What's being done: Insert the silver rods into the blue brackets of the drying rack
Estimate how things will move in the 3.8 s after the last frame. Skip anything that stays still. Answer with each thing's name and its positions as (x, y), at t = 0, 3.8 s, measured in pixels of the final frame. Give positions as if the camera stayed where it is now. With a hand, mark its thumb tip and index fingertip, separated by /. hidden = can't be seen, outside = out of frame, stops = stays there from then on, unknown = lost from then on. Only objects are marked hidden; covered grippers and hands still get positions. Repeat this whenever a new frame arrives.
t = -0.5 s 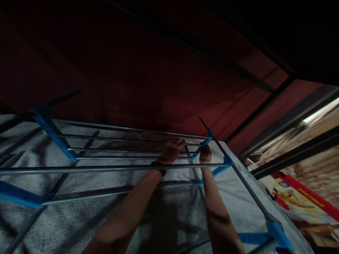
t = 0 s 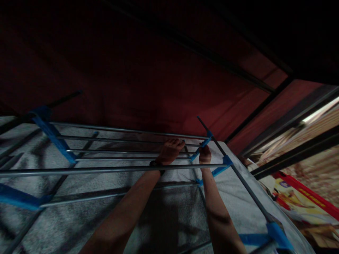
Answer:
silver rod: (140, 131) (146, 134)

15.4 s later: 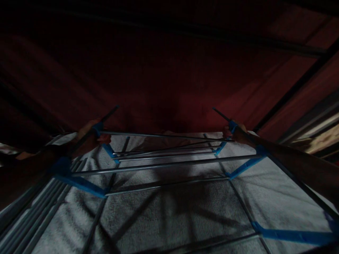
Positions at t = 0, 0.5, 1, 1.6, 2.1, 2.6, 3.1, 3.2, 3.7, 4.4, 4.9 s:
silver rod: (167, 136) (167, 136) (167, 136) (160, 131) (160, 131) (160, 131) (158, 131) stops
left hand: (106, 120)/(96, 136) (96, 116)/(107, 126) (124, 102)/(122, 96) (209, 131)/(218, 131) (208, 131)/(218, 131) (208, 131)/(216, 132) (208, 132)/(215, 131) (208, 130)/(215, 129) (206, 131)/(211, 133) stops

